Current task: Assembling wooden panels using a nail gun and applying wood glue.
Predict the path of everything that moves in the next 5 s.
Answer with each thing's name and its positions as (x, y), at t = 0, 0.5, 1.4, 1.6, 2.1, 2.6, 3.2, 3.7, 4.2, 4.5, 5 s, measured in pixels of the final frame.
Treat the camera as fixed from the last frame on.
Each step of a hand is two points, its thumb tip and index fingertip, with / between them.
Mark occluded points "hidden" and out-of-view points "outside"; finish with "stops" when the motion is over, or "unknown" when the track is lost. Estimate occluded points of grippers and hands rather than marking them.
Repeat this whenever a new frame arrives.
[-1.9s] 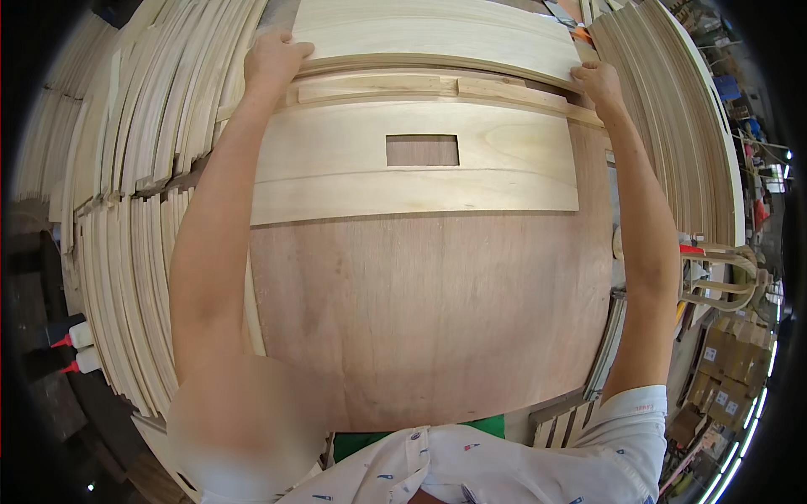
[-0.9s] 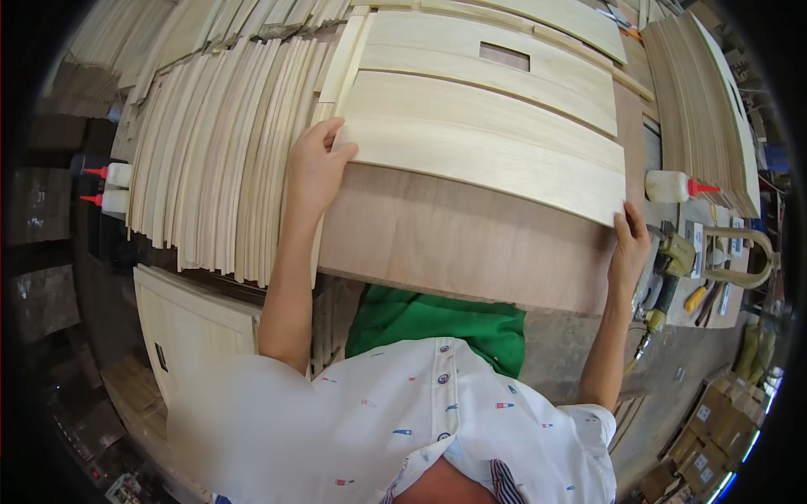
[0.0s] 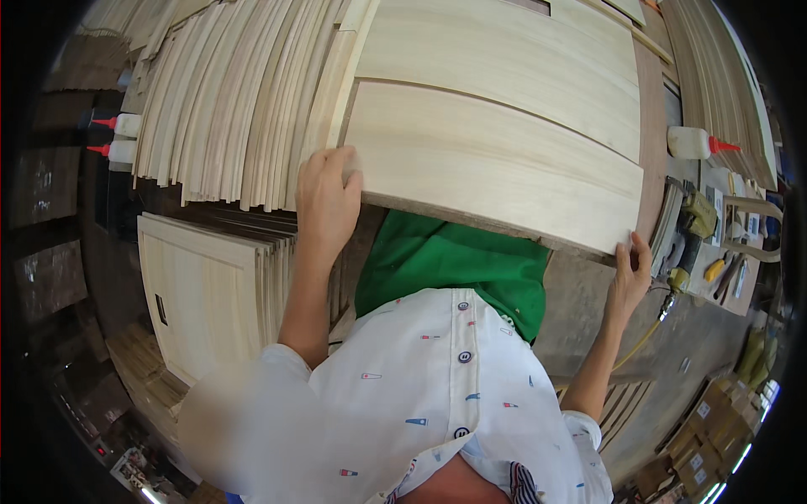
plain wide wooden panel: (498, 160) (499, 165) (493, 166) (494, 183) (483, 169) stops
glue bottle with red nozzle: (691, 144) (691, 144) (691, 144) (691, 144) (686, 143) (662, 108) (478, 99) (396, 91) (382, 101) (382, 107) (393, 84)
left hand: (352, 176)/(346, 150) (384, 165)/(370, 137) (488, 202)/(494, 138) (481, 227)/(496, 161) (475, 220)/(486, 156) (533, 189)/(527, 120) (497, 147)/(456, 100) (454, 206)/(453, 177) stops
right hand: (621, 247)/(631, 235) (623, 228)/(633, 218) (640, 162)/(643, 150) (633, 160)/(638, 149) (674, 134)/(690, 149) (650, 132)/(662, 107) (530, 109)/(504, 79) (409, 99)/(412, 63) (395, 116)/(395, 81) (398, 121)/(397, 86) (405, 98)/(403, 64)

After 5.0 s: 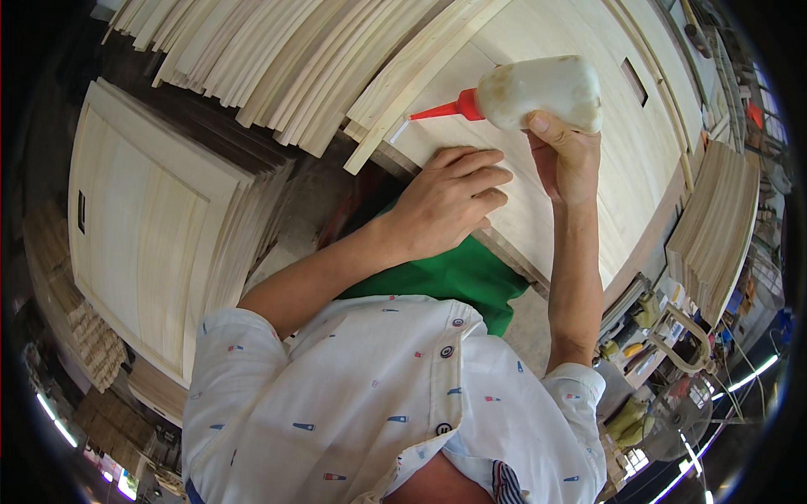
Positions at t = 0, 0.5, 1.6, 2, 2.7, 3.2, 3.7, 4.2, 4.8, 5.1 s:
glue bottle with red nozzle: (535, 94) (580, 44) outside outside (683, 74) (710, 162) (710, 188) (704, 210) (681, 260) (669, 282)
left hand: (484, 224)/(500, 201) (482, 227)/(500, 203) (475, 233)/(493, 209) (472, 233)/(491, 212) (459, 230)/(478, 207) (452, 224)/(469, 202) (446, 220)/(463, 198) (445, 214)/(467, 191) (449, 205)/(475, 183) (451, 200)/(478, 180)
right hand: (532, 114)/(540, 73) (579, 56)/(584, 33) outside outside (677, 65)/(684, 66) (706, 151)/(713, 153) (708, 180)/(713, 182) (705, 203)/(709, 203) (684, 256)/(691, 252) (670, 275)/(675, 271)

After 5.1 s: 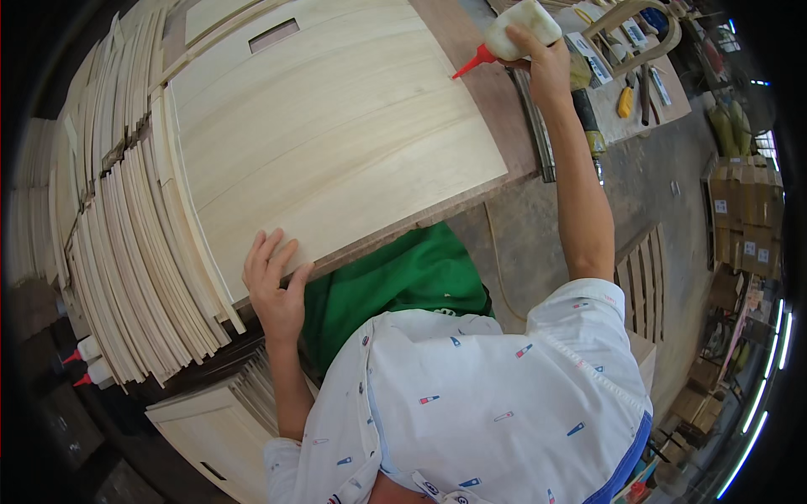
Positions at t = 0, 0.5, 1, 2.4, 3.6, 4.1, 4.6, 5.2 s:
glue bottle with red nozzle: (520, 33) (550, 83) (590, 138) (298, 226) (610, 150) (511, 5) (511, 31) (497, 19)
left hand: (305, 269)/(293, 245) (302, 266)/(291, 243) (296, 260)/(286, 236) (219, 222)/(202, 187) (203, 246)/(190, 207) (194, 249)/(178, 228) (197, 237)/(178, 227) (138, 164)/(124, 161)
right hand: (514, 27)/(516, 17) (543, 80)/(550, 64) (593, 139)/(593, 119) (312, 231)/(311, 182) (609, 155)/(618, 130) (526, 27)/outside (503, 24)/(501, 8) (485, 96)/(480, 84)

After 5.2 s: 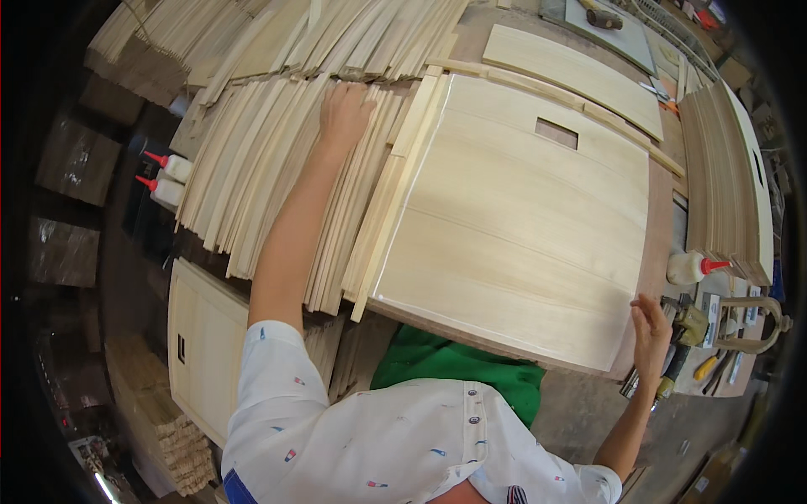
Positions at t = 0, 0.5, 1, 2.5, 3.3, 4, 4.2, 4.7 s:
narrow wooden strip: hidden (382, 31) (419, 171) (411, 183) (376, 189) (409, 188) (425, 191) (418, 185)
pneumatic nail gun: (682, 331) (682, 331) (682, 331) (682, 331) (673, 330) (679, 336) (685, 348) (616, 129)
left hand: (371, 103)/(360, 88) (349, 71)/(344, 65) (365, 281)/(366, 262) (383, 304)/(376, 271) (417, 129)/(412, 110) (440, 124)/(441, 108) (455, 127)/(453, 107) (448, 115)/(442, 94)
right hand: (638, 310)/(641, 298) (626, 304)/(629, 292) (425, 182)/(438, 164) (428, 208)/(435, 190) (680, 343)/(690, 342) (680, 337)/(679, 334) (688, 348)/(688, 345) (619, 144)/(626, 149)

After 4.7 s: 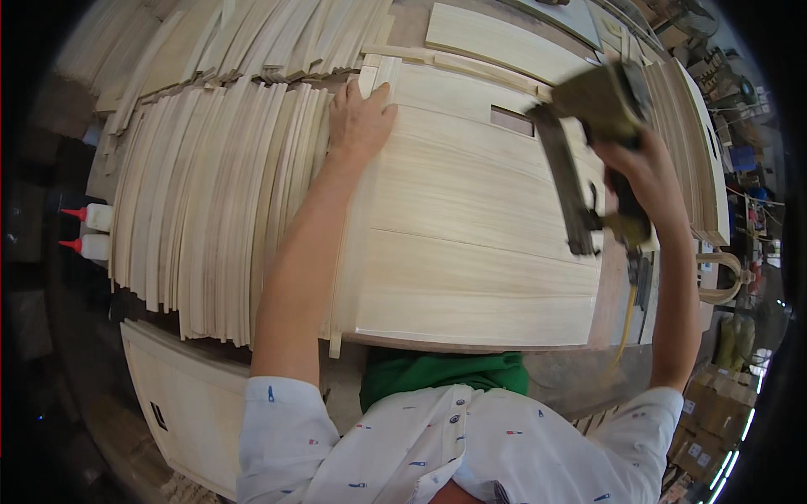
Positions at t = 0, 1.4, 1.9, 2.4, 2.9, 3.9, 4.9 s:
narrow wooden strip: (366, 189) (363, 208) (351, 226) (349, 236) (347, 303) (362, 200) (368, 187)
pneumatic nail gun: (599, 132) (510, 141) (531, 335) (421, 402) (370, 394) (555, 248) (471, 95)
left hand: (393, 107)/(384, 83) (389, 109)/(370, 83) (368, 241)/(356, 200) (362, 254)/(353, 215) (366, 259)/(369, 226) (361, 271)/(347, 228) (351, 193)/(338, 152)
right hand: (601, 148)/(605, 149) (522, 137)/(529, 134) (550, 330)/(559, 321) (457, 359)/(465, 337) (408, 352)/(421, 330) (561, 254)/(566, 245) (474, 67)/(481, 75)

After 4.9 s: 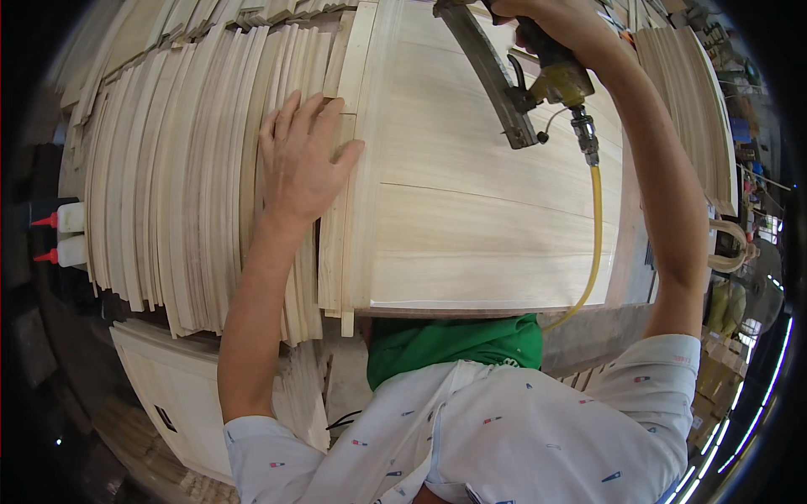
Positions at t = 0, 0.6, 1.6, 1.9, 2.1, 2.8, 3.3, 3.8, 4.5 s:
narrow wooden strip: (371, 139) (364, 155) (363, 155) (374, 145) stops
pneumatic nail gun: (511, 31) (568, 74) (571, 86) (545, 58) (498, 25) (466, 26) (462, 72) (453, 103) (449, 190)
left hand: (352, 146)/(335, 100) (395, 87)/(397, 70) (391, 72)/(387, 63) (364, 76)/(355, 46) (358, 85)/(346, 53) (371, 86)/(356, 52) (366, 83)/(353, 50) stops
right hand: (503, 4)/(507, 14) (563, 56)/(566, 59) (566, 66)/(569, 73) (545, 50)/(548, 55) (489, 13)/(497, 20) (455, 6)/(460, 12) (465, 71)/(478, 73) (459, 110)/(475, 107) (463, 231)/(475, 204)

